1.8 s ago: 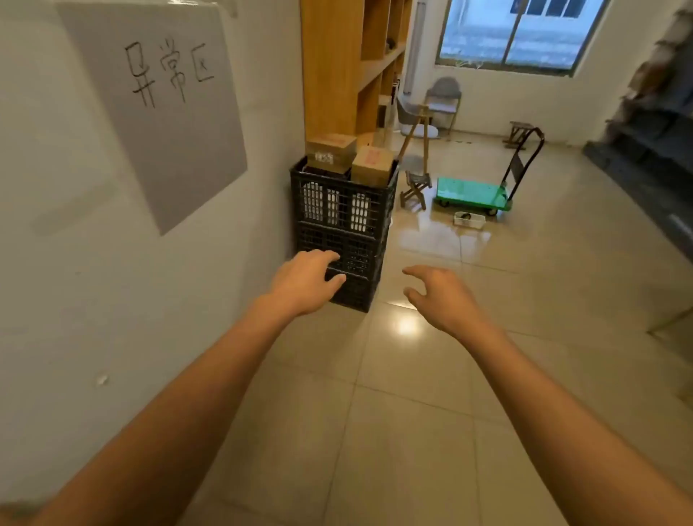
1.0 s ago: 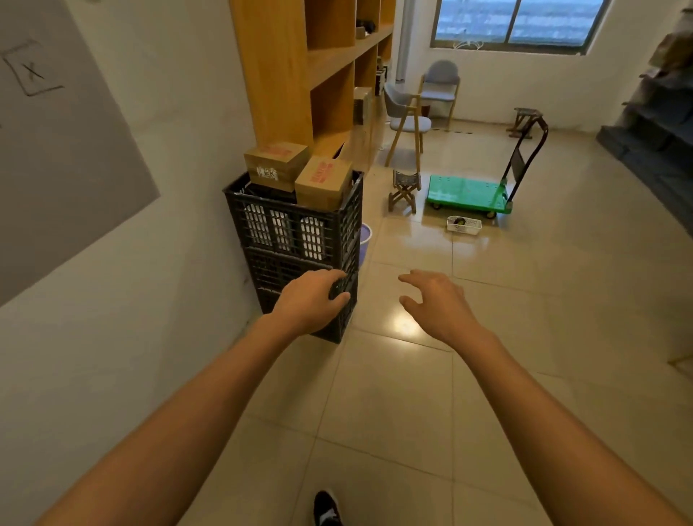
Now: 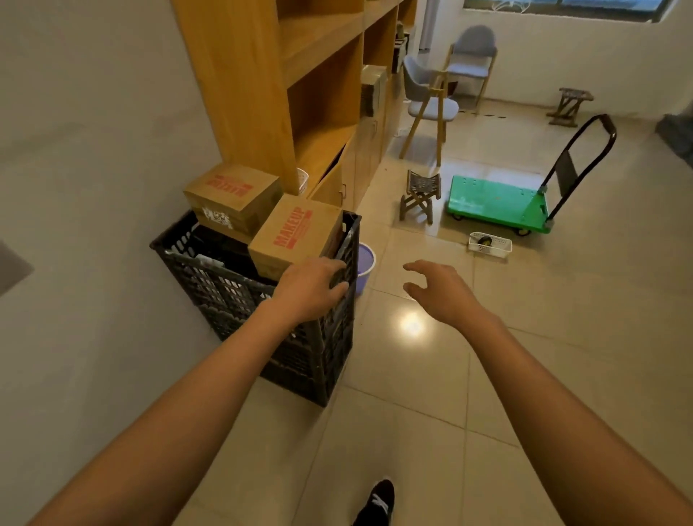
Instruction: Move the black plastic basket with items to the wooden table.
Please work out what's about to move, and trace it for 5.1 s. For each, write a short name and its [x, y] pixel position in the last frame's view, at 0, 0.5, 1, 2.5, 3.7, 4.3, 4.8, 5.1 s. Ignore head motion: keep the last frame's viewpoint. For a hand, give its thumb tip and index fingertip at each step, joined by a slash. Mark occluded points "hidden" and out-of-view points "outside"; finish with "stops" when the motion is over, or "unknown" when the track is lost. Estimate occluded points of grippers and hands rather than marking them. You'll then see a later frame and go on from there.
black plastic basket: [251, 277] [251, 277] [251, 277] [274, 257] [247, 381] outside outside outside
cardboard box with torn sticker residue: [234, 200] [234, 200] [234, 200] [236, 192] [162, 323] outside hidden hidden
cardboard box with red seal sticker: [297, 235] [297, 235] [297, 235] [306, 250] [318, 339] outside outside outside
black packaging bag: hidden hidden hidden [244, 234] [241, 381] outside outside hidden
left hand: [347, 282]/[343, 260] [286, 218]/[281, 216] [241, 225]/[236, 223] [236, 255]/[217, 259] [260, 414]/[229, 464] outside unknown
right hand: [406, 285]/[405, 265] [342, 219]/[337, 212] [309, 194]/[306, 190] [284, 202]/[270, 192] [244, 296]/[206, 293] outside outside unknown

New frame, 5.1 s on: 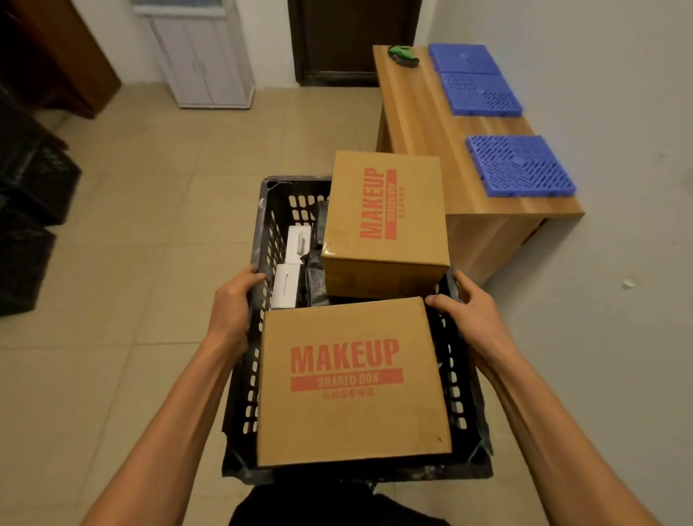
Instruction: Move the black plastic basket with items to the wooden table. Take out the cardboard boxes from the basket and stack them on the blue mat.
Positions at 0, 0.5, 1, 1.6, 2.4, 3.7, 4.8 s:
black plastic basket: [355, 312] [316, 218] [342, 158] [386, 110] [412, 94] [423, 83] [404, 90]
cardboard box with torn sticker residue: [386, 221] [318, 109] [352, 45] outside outside outside outside
cardboard box with red seal sticker: [351, 380] [289, 210] [321, 119] [378, 47] [408, 28] [435, 12] [421, 9]
black packaging bag: [316, 280] [282, 195] [312, 136] [360, 84] [395, 71] [405, 66] [423, 93]
left hand: [261, 275]/[279, 269] [222, 159]/[233, 149] [265, 82]/[277, 81] [331, 26]/[341, 25] [374, 13]/[379, 14] [396, 9]/outside outside
right hand: [427, 296]/[453, 268] [356, 155]/[380, 153] [385, 78]/[392, 95] [438, 25]/[429, 36] [458, 20]/[451, 25] outside/[476, 3] outside

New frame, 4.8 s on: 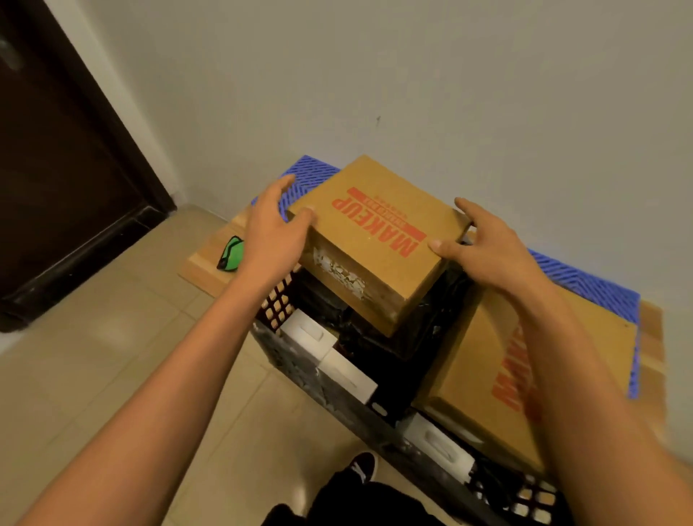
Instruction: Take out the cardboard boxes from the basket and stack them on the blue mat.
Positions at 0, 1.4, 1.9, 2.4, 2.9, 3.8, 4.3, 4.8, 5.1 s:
cardboard box with torn sticker residue: [377, 239] [409, 224] [401, 250] [407, 238] [396, 229] [347, 174] [252, 126] [279, 163] [298, 184]
left hand: [311, 205]/[294, 172] [245, 165]/[279, 175] [258, 210]/[273, 163] [234, 217]/[257, 186] [253, 232]/[245, 171] [221, 195]/[210, 131] [137, 137]/[121, 81] [198, 155]/[200, 116] [236, 167]/[242, 134]
right hand: [430, 239]/[457, 196] [401, 285]/[443, 253] [363, 278]/[432, 250] [387, 291]/[419, 272] [343, 305]/[399, 264] [304, 231]/[348, 176] [184, 150]/[210, 96] [234, 165]/[260, 132] [266, 178]/[293, 157]

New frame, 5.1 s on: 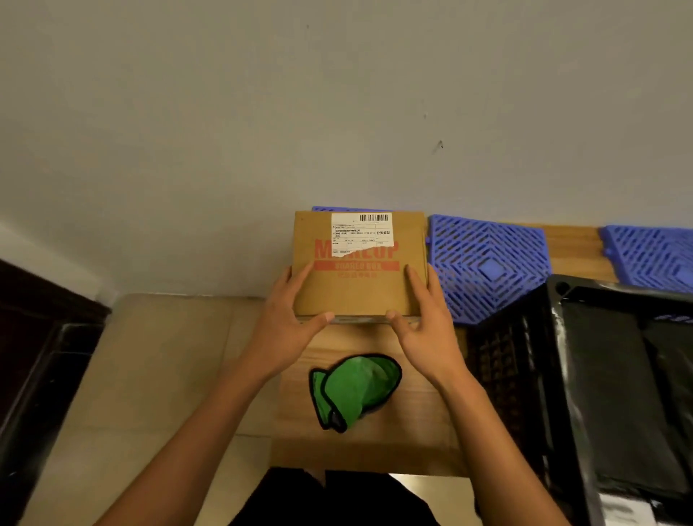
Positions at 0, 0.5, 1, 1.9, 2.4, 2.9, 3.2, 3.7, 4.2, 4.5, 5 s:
cardboard box with torn sticker residue: [361, 265] [353, 242] [348, 223] [347, 212] [350, 218] stops
left hand: [332, 312]/[311, 257] [324, 265]/[311, 226] [320, 239]/[309, 205] [318, 233]/[313, 217] [326, 256]/[325, 235] [406, 311]/[415, 277] [568, 384]/[579, 343] outside outside outside outside
right hand: [390, 310]/[410, 263] [369, 268]/[389, 237] [363, 242]/[376, 218] [370, 235]/[374, 217] [383, 256]/[382, 243] [484, 341]/[485, 312] outside outside outside outside outside

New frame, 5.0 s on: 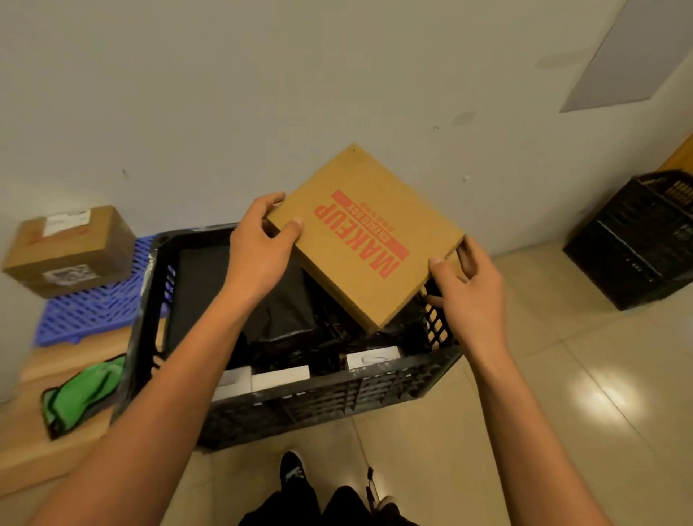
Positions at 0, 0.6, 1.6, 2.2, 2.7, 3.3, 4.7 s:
cardboard box with red seal sticker: [366, 235] [321, 252] [317, 271] [279, 275] [217, 285] outside [27, 324]
left hand: [295, 217]/[285, 194] [228, 269]/[241, 273] [257, 329]/[207, 273] [193, 337]/[143, 295] [125, 382]/[93, 334] outside outside
right hand: [434, 258]/[446, 227] [409, 244]/[409, 231] [397, 260]/[402, 224] [358, 294]/[365, 249] [285, 335]/[277, 287] outside [7, 337]/[27, 310]

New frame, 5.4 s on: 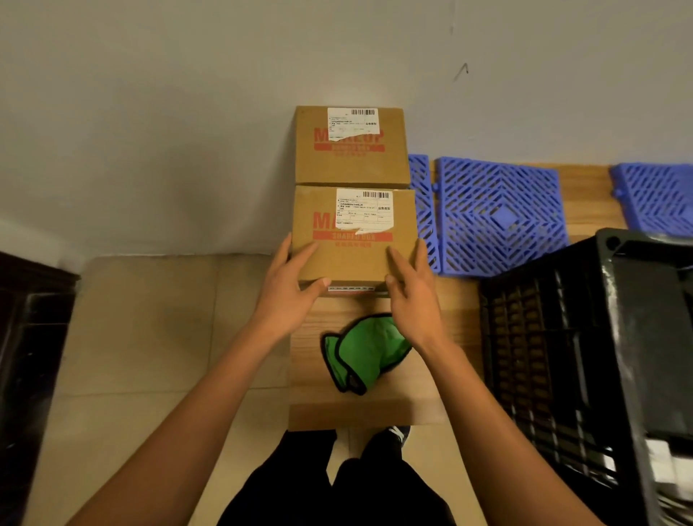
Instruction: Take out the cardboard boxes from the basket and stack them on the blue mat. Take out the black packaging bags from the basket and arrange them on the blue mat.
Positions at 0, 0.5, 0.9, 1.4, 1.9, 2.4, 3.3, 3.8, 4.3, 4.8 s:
cardboard box with red seal sticker: [355, 239] [354, 236] [355, 235] [355, 231] [339, 235] stops
left hand: [327, 280]/[313, 240] [327, 277]/[316, 236] [328, 279]/[317, 238] [341, 280]/[343, 258] [534, 317]/[536, 292] outside outside outside outside outside
right hand: [391, 278]/[392, 248] [392, 274]/[390, 244] [392, 275]/[392, 244] [411, 297]/[404, 267] [599, 344]/[591, 297] outside outside outside outside outside

